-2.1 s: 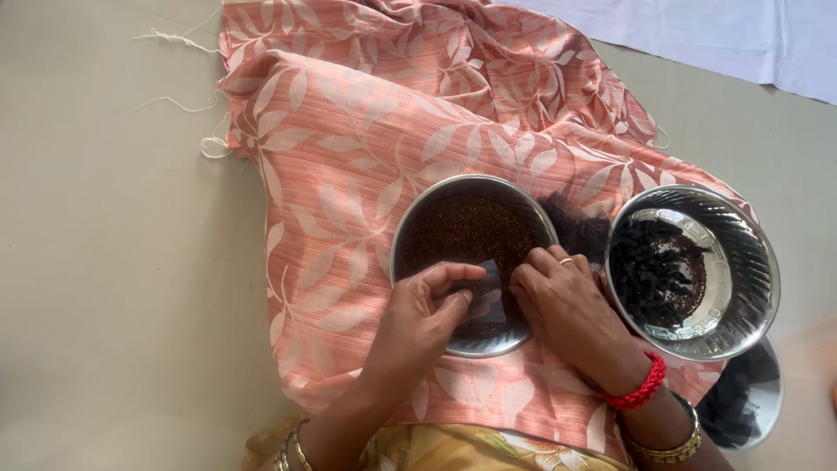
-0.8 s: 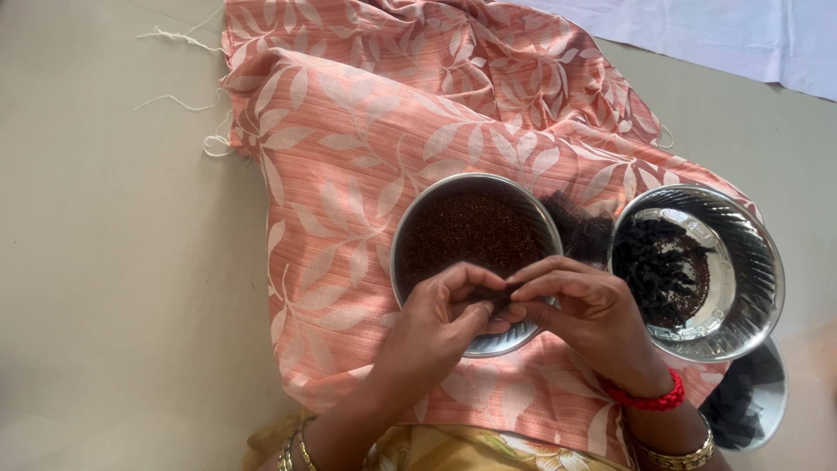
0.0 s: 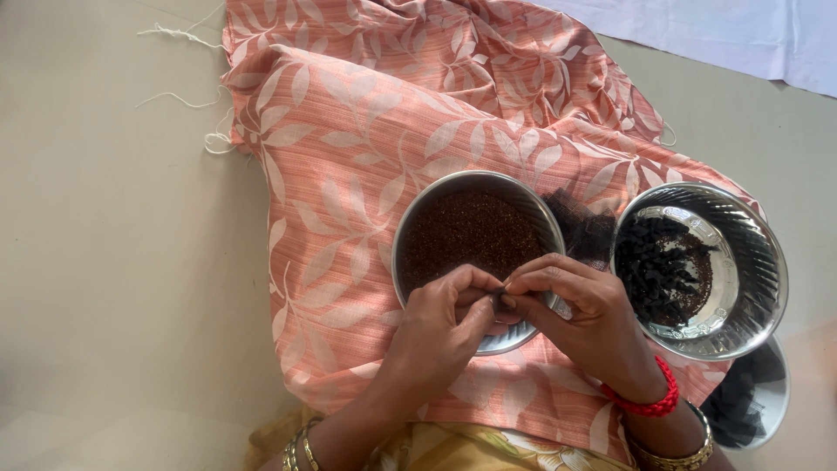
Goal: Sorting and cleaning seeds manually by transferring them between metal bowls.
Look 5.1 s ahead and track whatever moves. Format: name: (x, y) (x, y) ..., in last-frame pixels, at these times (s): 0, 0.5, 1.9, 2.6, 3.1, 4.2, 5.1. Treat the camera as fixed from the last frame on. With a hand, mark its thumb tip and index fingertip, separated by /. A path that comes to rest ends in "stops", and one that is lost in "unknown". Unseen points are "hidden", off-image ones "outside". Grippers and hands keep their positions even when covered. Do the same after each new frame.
small black mesh square: (500, 301) (509, 290) (513, 290) (522, 303) (514, 304) (506, 313) (518, 309)
left hand: (491, 299)/(504, 296) (510, 298)/(510, 288) (514, 310)/(507, 281) (509, 306)/(514, 295) (508, 308)/(511, 294) (494, 304)/(485, 291) (500, 309)/(486, 295)
right hand: (514, 304)/(512, 289) (520, 300)/(518, 285) (531, 296)/(518, 283) (533, 307)/(522, 296) (528, 302)/(518, 295) (500, 333)/(498, 279) (519, 327)/(520, 271)

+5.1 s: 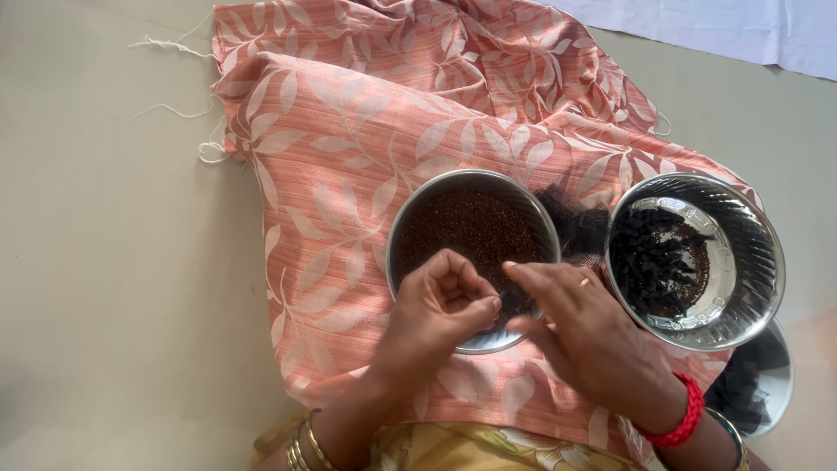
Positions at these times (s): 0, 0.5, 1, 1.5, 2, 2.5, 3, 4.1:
small black mesh square: (513, 304) (523, 318) (505, 315) (513, 308) (503, 322) (515, 307) (521, 328) hidden
left hand: (494, 304)/(480, 291) (518, 337)/(510, 334) (500, 315)/(483, 299) (501, 311)/(490, 294) (494, 317)/(481, 299) (486, 284)/(505, 288) (518, 340)/(521, 336) (497, 303)/(499, 291)
right hand: (513, 321)/(513, 265) (530, 303)/(530, 328) (521, 328)/(510, 305) (527, 296)/(517, 307) (519, 334)/(520, 321) (526, 316)/(531, 308) (530, 329)/(526, 358) (561, 311)/(559, 298)

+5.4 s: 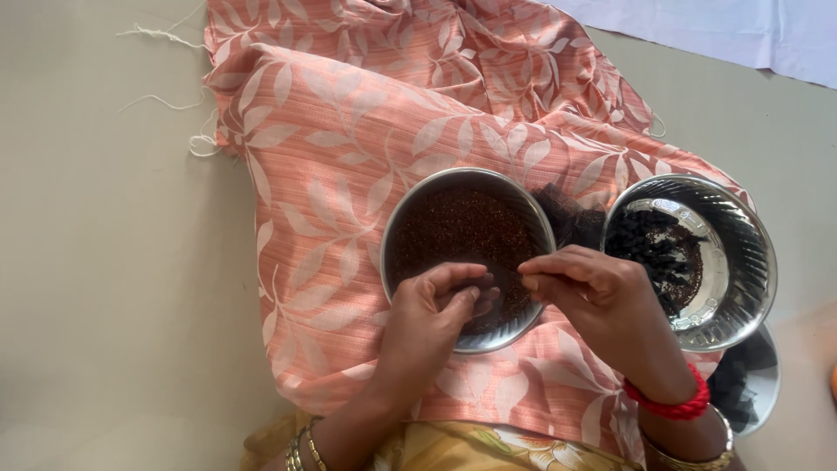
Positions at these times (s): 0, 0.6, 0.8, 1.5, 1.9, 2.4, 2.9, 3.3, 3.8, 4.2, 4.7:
small black mesh square: (487, 296) (486, 301) (486, 301) (486, 303) (492, 299) (498, 287) (501, 288) (503, 287) (503, 291) (505, 289) (514, 287)
left hand: (475, 289)/(488, 274) (481, 294)/(493, 275) (481, 294)/(493, 275) (477, 294)/(491, 275) (483, 295)/(495, 276) (488, 290)/(493, 271) (490, 295)/(502, 285) (491, 286)/(502, 281) (488, 293)/(496, 289) (499, 304)/(497, 291) (500, 301)/(500, 265)
right hand: (535, 287)/(526, 272) (519, 302)/(503, 280) (519, 301)/(504, 282) (546, 287)/(531, 272) (514, 318)/(506, 302) (514, 302)/(513, 292) (516, 299)/(513, 285) (519, 297)/(517, 286) (523, 298)/(515, 282) (516, 303)/(511, 280) (535, 293)/(525, 279)

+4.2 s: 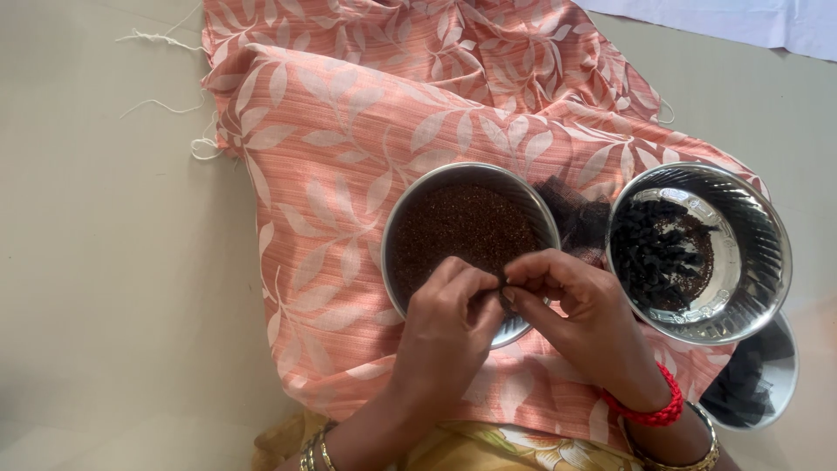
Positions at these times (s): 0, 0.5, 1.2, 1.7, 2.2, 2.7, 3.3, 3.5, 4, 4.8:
small black mesh square: (504, 284) (513, 281) (517, 305) (506, 299) (505, 308) (497, 313) (506, 318) (507, 310) (519, 323) (519, 330)
left hand: (498, 300)/(495, 286) (498, 297)/(497, 260) (503, 305)/(509, 286) (503, 303)/(503, 295) (496, 301)/(497, 294) (491, 304)/(484, 291) (505, 320)/(497, 308) (494, 304)/(486, 296) (518, 337)/(519, 329) (501, 362)/(522, 338)
right hand: (515, 298)/(510, 274) (534, 287)/(524, 273) (523, 307)/(515, 297) (519, 302)/(511, 293) (518, 306)/(510, 296) (518, 324)/(494, 285) (514, 312)/(511, 338) (506, 331)/(507, 272) (526, 320)/(527, 341) (527, 318)/(526, 341)

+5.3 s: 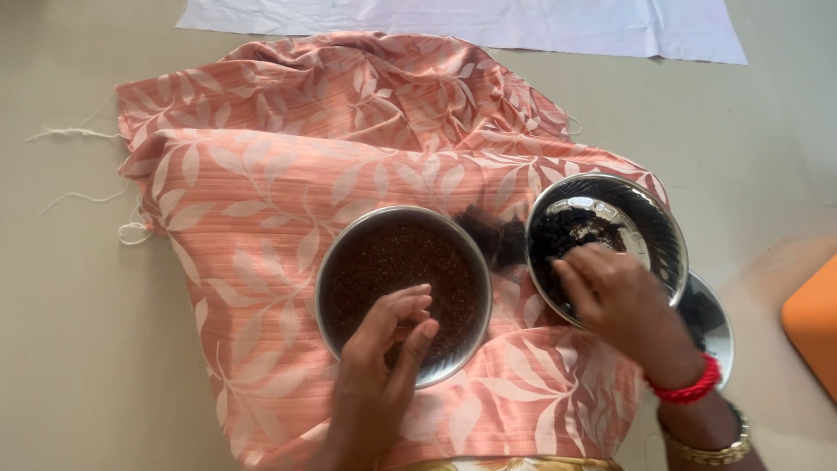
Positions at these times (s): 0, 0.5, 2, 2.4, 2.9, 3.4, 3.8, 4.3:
small black mesh square: hidden hidden (513, 287) (410, 313) (421, 324) (436, 328) stops
left hand: (433, 325)/(430, 301) (442, 324)/(445, 316) (412, 312)/(432, 309) (390, 310)/(399, 304) (413, 309)/(429, 300) (425, 316)/(447, 311) stops
right hand: (555, 279)/(561, 275) (489, 239)/(500, 226) (540, 301)/(529, 286) (438, 318)/(427, 303) (466, 305)/(457, 293) (457, 322)/(441, 307) (457, 320)/(448, 307) (468, 315)/(458, 300)

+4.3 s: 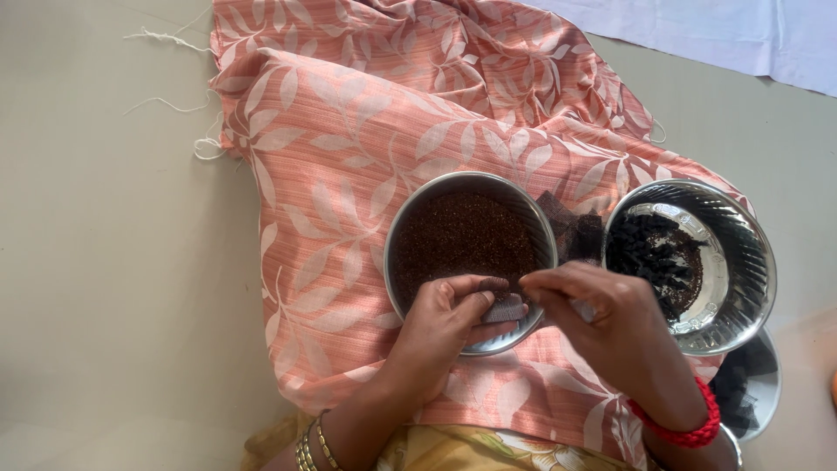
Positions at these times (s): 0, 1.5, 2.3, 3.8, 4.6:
small black mesh square: (504, 305) (510, 303) (508, 308) (524, 300) (520, 300)
left hand: (492, 290)/(512, 290) (505, 302)/(523, 304) (501, 308)/(502, 301) (516, 311)/(519, 298) (513, 316)/(509, 303)
right hand: (539, 297)/(531, 279) (524, 305)/(524, 291) (521, 314)/(511, 304) (529, 307)/(525, 296) (531, 310)/(517, 296)

